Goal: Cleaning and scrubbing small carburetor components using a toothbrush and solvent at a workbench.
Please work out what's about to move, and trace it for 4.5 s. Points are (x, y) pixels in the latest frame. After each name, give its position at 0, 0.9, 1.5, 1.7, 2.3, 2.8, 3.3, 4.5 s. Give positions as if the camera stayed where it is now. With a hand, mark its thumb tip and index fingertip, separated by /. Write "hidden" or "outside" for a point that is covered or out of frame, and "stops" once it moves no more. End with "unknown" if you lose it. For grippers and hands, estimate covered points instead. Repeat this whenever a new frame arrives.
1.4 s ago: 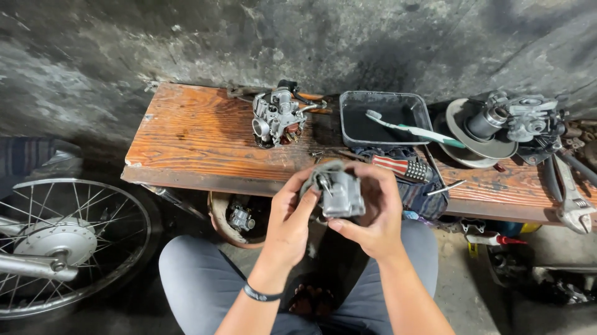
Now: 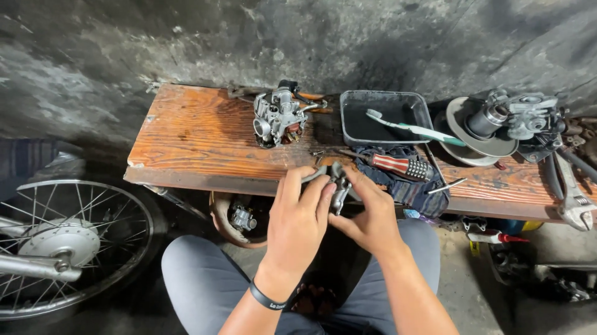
small metal carburetor float bowl: (340, 192) (344, 192) (342, 165) (334, 161) (335, 157) (321, 150) stops
gray cleaning rag: (320, 174) (329, 210) (263, 208) (260, 207) (295, 179) (301, 169) (325, 169) (281, 94)
left hand: (332, 185)/(325, 179) (344, 207)/(333, 196) (223, 180)/(244, 192) (218, 181)/(249, 196) (276, 164)/(277, 160) (283, 156)/(278, 148) (320, 180)/(332, 179) (280, 112)/(271, 92)
right hand: (321, 213)/(341, 170) (340, 205)/(352, 176) (335, 181)/(343, 145) (328, 178)/(335, 142) (333, 176)/(338, 147) (347, 168)/(350, 153) (336, 172)/(329, 155) (349, 169)/(339, 168)

